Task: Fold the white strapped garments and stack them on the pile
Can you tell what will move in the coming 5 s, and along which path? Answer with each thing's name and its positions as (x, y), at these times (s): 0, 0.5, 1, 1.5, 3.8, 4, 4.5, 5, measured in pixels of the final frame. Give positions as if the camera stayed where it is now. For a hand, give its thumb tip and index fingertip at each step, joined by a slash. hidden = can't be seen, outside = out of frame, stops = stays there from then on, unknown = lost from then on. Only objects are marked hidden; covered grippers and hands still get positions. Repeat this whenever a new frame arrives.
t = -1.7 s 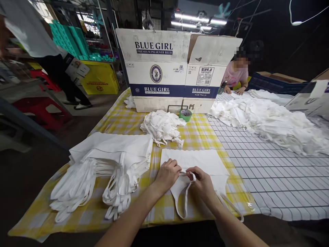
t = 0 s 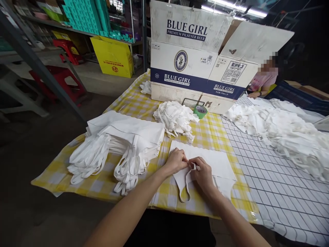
white strapped camisole top: (203, 165) (203, 165) (202, 166) (202, 167) (251, 143) (250, 135) (104, 141) (49, 163)
left hand: (189, 164)/(188, 164) (191, 164)/(189, 165) (186, 166)/(189, 166) (183, 165)/(190, 162) (177, 103)/(172, 111) (157, 86)/(156, 95) outside unknown
right hand: (197, 170)/(191, 165) (196, 168)/(192, 166) (193, 174)/(187, 170) (188, 221)/(180, 216) outside/(321, 139) outside/(323, 129) (235, 131)/(223, 136) (131, 140)/(140, 151)

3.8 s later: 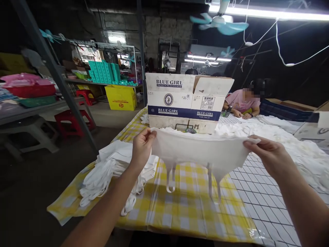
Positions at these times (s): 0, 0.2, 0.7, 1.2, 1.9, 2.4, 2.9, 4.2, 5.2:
white strapped camisole top: (198, 150) (189, 145) (122, 152) (87, 171) (133, 158) (135, 156) (130, 154) stops
white strapped camisole top: hidden hidden hidden hidden hidden hidden (166, 129) (172, 130) (207, 166)
left hand: (156, 132)/(155, 137) (145, 126)/(145, 130) (66, 128)/(70, 130) unknown
right hand: (245, 144)/(244, 145) (237, 137)/(236, 138) (174, 143)/(175, 147) (132, 155)/(137, 163) (155, 149)/(156, 152) (169, 141)/(169, 137) (172, 120)/(169, 120) (177, 111)/(177, 113) (218, 123)/(217, 130)

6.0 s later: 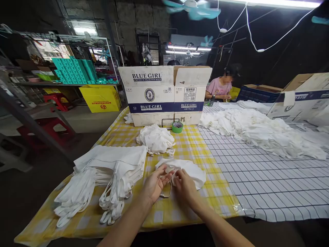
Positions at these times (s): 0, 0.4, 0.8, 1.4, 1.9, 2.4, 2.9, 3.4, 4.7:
white strapped camisole top: (184, 172) (183, 173) (178, 164) (177, 183) (178, 189) (176, 191) (183, 188) (190, 187) (182, 184)
left hand: (165, 170)/(166, 165) (164, 167)/(167, 154) (169, 158)/(170, 157) (164, 160)/(169, 155) (173, 181)/(175, 175) (174, 180)/(177, 179) (181, 186)/(183, 175) (158, 164)/(160, 165) (167, 165)/(175, 161)
right hand: (175, 178)/(175, 177) (174, 178)/(176, 180) (196, 160)/(193, 159) (201, 158)/(201, 158) (197, 168)/(196, 163) (189, 204)/(190, 206) (187, 178)/(191, 182) (200, 166)/(205, 172) (198, 168)/(195, 146)

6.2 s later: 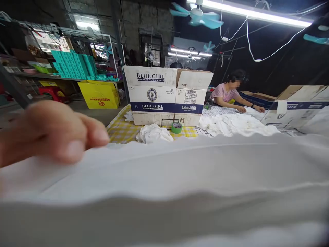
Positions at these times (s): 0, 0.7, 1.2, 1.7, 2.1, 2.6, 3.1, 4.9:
white strapped camisole top: hidden (177, 183) (178, 179) (184, 195) (177, 187) (177, 175) stops

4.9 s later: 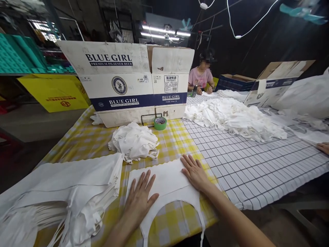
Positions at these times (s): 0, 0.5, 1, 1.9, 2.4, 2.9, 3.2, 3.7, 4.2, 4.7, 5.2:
white strapped camisole top: (166, 184) (161, 186) (161, 185) (157, 200) (163, 193) (163, 190) (163, 191) (161, 187) stops
left hand: (155, 192)/(157, 175) (183, 189)/(186, 172) (195, 184)/(200, 173) (197, 186)/(198, 172) outside/(266, 240) (231, 217)/(233, 232) (200, 197)/(200, 195) (181, 185)/(183, 187) stops
right hand: (183, 168)/(180, 158) outside/(206, 238) (212, 241)/outside outside outside/(245, 234) (226, 215)/(222, 215) (222, 199)/(216, 197) (194, 183)/(194, 185) (192, 183)/(185, 184) stops

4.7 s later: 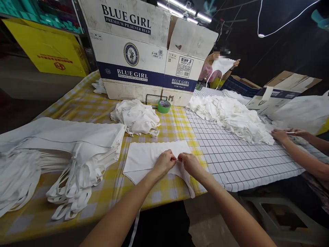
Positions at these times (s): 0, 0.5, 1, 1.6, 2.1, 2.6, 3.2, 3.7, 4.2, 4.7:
left hand: (176, 160)/(177, 162) (176, 161)/(178, 163) (176, 162)/(178, 163) (177, 162)/(178, 163) (176, 163)/(178, 163) (177, 164)/(176, 165) (187, 160)/(190, 150) (190, 164)/(192, 152) (183, 165)/(188, 152) (131, 172)/(138, 158)
right hand: (185, 160)/(179, 162) (186, 160)/(180, 163) (186, 159)/(180, 162) (186, 160)/(180, 163) (182, 160)/(178, 163) (179, 161)/(177, 162) (200, 189)/(193, 180) unknown

